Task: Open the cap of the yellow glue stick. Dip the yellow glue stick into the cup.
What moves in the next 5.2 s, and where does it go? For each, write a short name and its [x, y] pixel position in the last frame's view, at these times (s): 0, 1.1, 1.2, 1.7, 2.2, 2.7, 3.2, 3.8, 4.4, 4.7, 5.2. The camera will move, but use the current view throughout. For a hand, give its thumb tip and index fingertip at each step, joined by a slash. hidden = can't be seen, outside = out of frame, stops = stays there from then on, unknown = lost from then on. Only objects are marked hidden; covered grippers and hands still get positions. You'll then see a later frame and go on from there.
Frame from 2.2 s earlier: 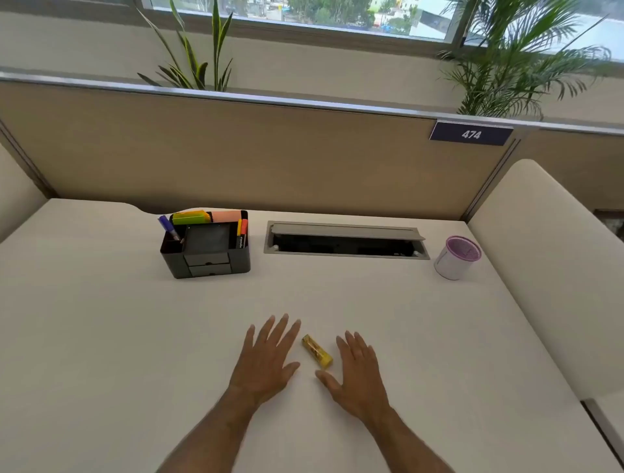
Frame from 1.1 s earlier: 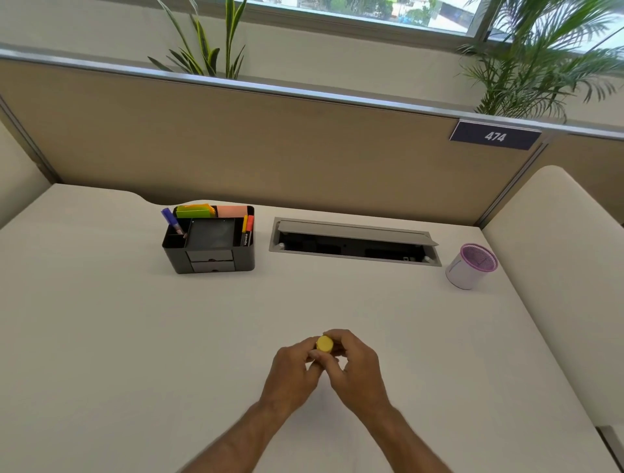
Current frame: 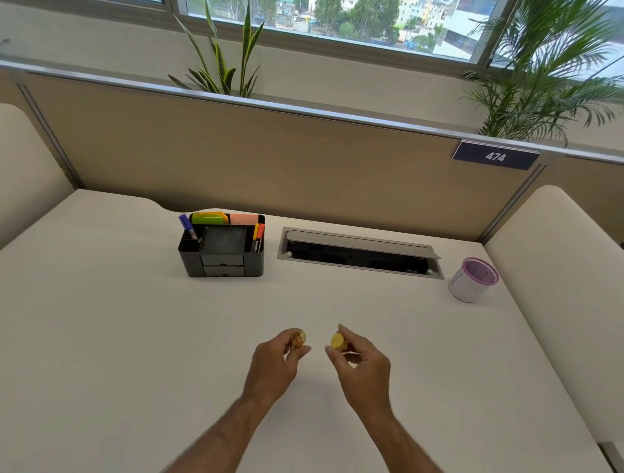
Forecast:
translucent yellow glue stick tube: [297, 339] [316, 341] [331, 340] [404, 311] [499, 265] [492, 267] [491, 262] [487, 266] [494, 257] [470, 251] [396, 277]
yellow glue stick cap: [337, 341] [314, 386] stops
left hand: [308, 348]/[305, 335] [328, 349]/[329, 336] [342, 348]/[347, 336] [389, 323]/[376, 303] [406, 328]/[390, 295] [406, 332]/[394, 300] [405, 332]/[394, 300] [406, 331]/[394, 300] [408, 332]/[395, 301] [422, 312]/[401, 281] [401, 285]/[401, 269]
right hand: [328, 350]/[336, 328] [315, 361]/[322, 341] [326, 355]/[328, 338] [395, 316]/[404, 307] [487, 274]/[504, 269] [491, 268]/[497, 264] [491, 259]/[516, 243] [489, 262]/[502, 251] [501, 254]/[518, 251] [478, 253]/[472, 257] [403, 273]/[387, 283]

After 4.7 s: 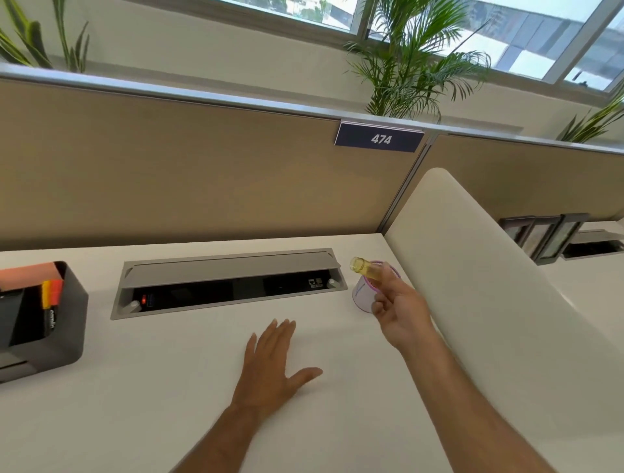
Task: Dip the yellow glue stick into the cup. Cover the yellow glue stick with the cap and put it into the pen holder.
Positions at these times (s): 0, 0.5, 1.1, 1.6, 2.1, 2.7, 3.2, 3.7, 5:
translucent yellow glue stick tube: [367, 268] [266, 348] [122, 433] [87, 467] outside outside outside outside outside
yellow glue stick cap: outside outside outside outside [128, 455] outside outside outside [132, 461]
left hand: [320, 363]/[293, 317] [273, 362]/[270, 338] [143, 455]/[129, 412] outside/[93, 448] outside/[112, 462] outside/[120, 470] outside/[125, 461] outside/[126, 447] outside/[135, 446]
right hand: [375, 269]/[369, 274] [276, 340]/[258, 354] outside outside [109, 472]/[142, 432] outside/[100, 443] outside/[110, 457] outside/[117, 452] outside/[114, 447]

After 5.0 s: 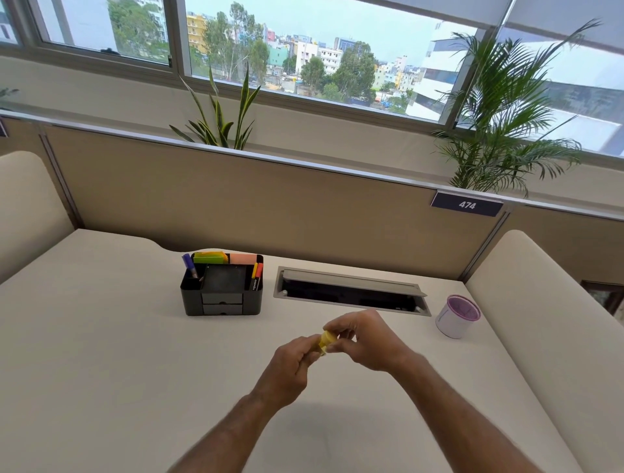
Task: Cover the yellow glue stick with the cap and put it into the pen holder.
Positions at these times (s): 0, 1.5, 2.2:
translucent yellow glue stick tube: [322, 345] [190, 278] hidden
yellow glue stick cap: [329, 338] [191, 270] [193, 284]
left hand: [315, 350]/[325, 337] [236, 362]/[218, 337] [236, 361]/[220, 335]
right hand: [327, 344]/[322, 329] [191, 275]/[190, 270] [190, 288]/[193, 275]

